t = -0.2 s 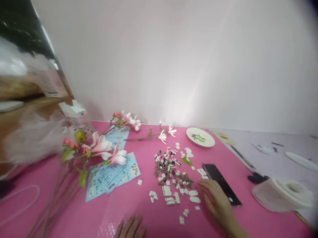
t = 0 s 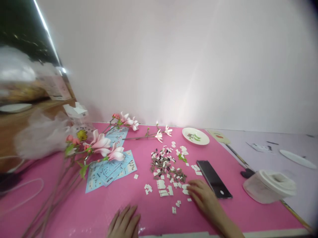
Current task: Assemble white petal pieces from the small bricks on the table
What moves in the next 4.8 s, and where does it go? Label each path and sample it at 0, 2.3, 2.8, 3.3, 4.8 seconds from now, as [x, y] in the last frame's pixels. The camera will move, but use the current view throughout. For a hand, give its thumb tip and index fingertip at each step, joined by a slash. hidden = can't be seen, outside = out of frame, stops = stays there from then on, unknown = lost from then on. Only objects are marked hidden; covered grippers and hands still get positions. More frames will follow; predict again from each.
right hand: [191, 189]/[187, 189] [180, 169]/[179, 171] [180, 169]/[178, 171] [182, 167]/[179, 166] [183, 148]/[183, 146]

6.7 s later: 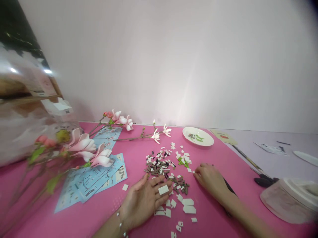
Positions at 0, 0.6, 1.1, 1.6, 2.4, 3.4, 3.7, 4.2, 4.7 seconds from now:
white rectangular brick plate (petal base): [163, 190] [163, 190] [161, 190] [165, 191] [169, 195] [171, 208] [171, 209] [168, 208] [160, 200]
left hand: [149, 173]/[166, 177] [149, 172]/[165, 176] [149, 172]/[165, 175] [151, 177]/[167, 174] [157, 190]/[170, 173] [167, 207]/[176, 205] [165, 207]/[176, 203] [172, 212]/[166, 214] [162, 195]/[158, 206]
right hand: [197, 170]/[201, 177] [177, 183]/[170, 182] [170, 191]/[163, 189] [172, 190]/[167, 190] [175, 192]/[169, 194] [177, 208]/[172, 201] [178, 206]/[174, 212] [173, 210]/[177, 215] [176, 184]/[173, 185]

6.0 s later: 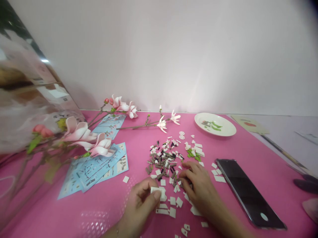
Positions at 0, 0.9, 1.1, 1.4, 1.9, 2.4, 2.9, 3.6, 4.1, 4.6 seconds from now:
white rectangular brick plate (petal base): [158, 192] [157, 192] [157, 192] [157, 192] [157, 192] [158, 192] [159, 192] [164, 191] [169, 201] [167, 198]
left hand: [159, 189]/[156, 200] [159, 188]/[156, 199] [159, 189]/[156, 199] [160, 188]/[156, 199] [160, 189]/[156, 198] [160, 187]/[156, 198] [161, 189]/[157, 199] [168, 191]/[163, 200] [175, 206]/[174, 208] [173, 201]/[169, 205]
right hand: [184, 177]/[180, 178] [184, 181]/[178, 183] [185, 179]/[179, 182] [183, 180]/[179, 182] [184, 178]/[181, 181] [184, 177]/[183, 184] [181, 179]/[179, 182] [177, 196]/[179, 199] [176, 200]/[177, 200] [174, 202]/[177, 206]

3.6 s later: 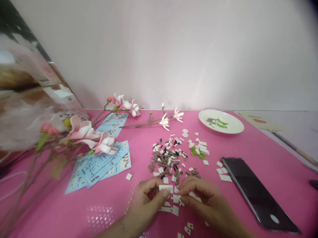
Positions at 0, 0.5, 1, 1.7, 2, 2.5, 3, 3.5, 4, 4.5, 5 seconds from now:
white rectangular brick plate (petal base): [166, 189] [171, 199] [169, 196] [153, 175] [156, 178] [154, 181] [157, 183] [160, 182] [167, 194] [170, 200] [170, 202]
tiny white brick: hidden hidden hidden hidden hidden hidden hidden hidden [175, 190] [176, 198] [176, 202]
left hand: [170, 189]/[166, 198] [177, 204]/[177, 207] [175, 199]/[172, 203] [157, 174]/[155, 183] [161, 179]/[157, 187] [160, 180]/[157, 187] [165, 183]/[155, 188] [165, 183]/[159, 189] [173, 195]/[163, 202] [176, 204]/[169, 208] [178, 204]/[176, 210]
right hand: [180, 194]/[181, 198] [179, 199]/[180, 199] [177, 200]/[180, 204] [183, 187]/[179, 193] [181, 188]/[176, 192] [187, 173]/[182, 173] [187, 173]/[184, 173] [188, 173]/[187, 177] [180, 195]/[181, 201] [176, 197]/[176, 197] [176, 203]/[179, 204]

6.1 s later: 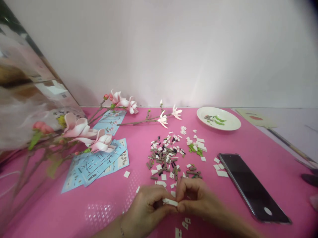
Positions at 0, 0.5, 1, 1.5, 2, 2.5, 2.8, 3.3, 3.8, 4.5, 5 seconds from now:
white rectangular brick plate (petal base): [170, 202] [165, 194] [158, 184] [147, 170] [160, 177] [164, 183] [164, 183] [164, 183] [167, 193] stops
left hand: [177, 205]/[176, 208] [173, 196]/[171, 200] [165, 183]/[160, 192] [153, 169]/[151, 172] [167, 183]/[168, 177] [168, 187]/[173, 187] [169, 187]/[173, 186] [168, 186]/[172, 187] [173, 193]/[168, 207] [174, 195]/[171, 204] [176, 197]/[170, 207]
right hand: [177, 208]/[180, 204] [176, 195]/[177, 201] [177, 192]/[177, 198] [181, 179]/[179, 185] [177, 183]/[175, 189] [177, 182]/[174, 187] [175, 184]/[175, 189] [179, 180]/[176, 185] [179, 193]/[176, 198] [180, 193]/[178, 197] [178, 194]/[180, 201]

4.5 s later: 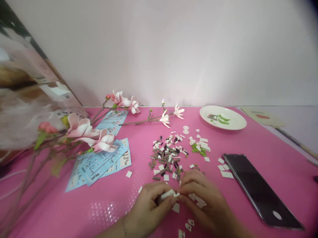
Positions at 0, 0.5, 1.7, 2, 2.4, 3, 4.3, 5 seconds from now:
white rectangular brick plate (petal base): [168, 194] [169, 196] [170, 198] [170, 199] [170, 201] [158, 191] [175, 204] [169, 200]
small white connector brick: [177, 194] [178, 198] [177, 197] [176, 199] [176, 201] [165, 189] hidden hidden
small white petal tip piece: hidden hidden hidden hidden hidden hidden [184, 194] [178, 200]
left hand: [177, 197]/[174, 205] [179, 198]/[174, 209] [179, 201]/[176, 210] [178, 201]/[175, 210] [177, 202]/[177, 211] [166, 188]/[165, 200] [178, 205]/[174, 209] [181, 203]/[181, 207]
right hand: [183, 195]/[181, 198] [182, 196]/[184, 202] [180, 195]/[182, 202] [181, 196]/[183, 203] [183, 194]/[183, 201] [206, 161]/[200, 163] [182, 194]/[181, 197] [180, 202]/[173, 198]

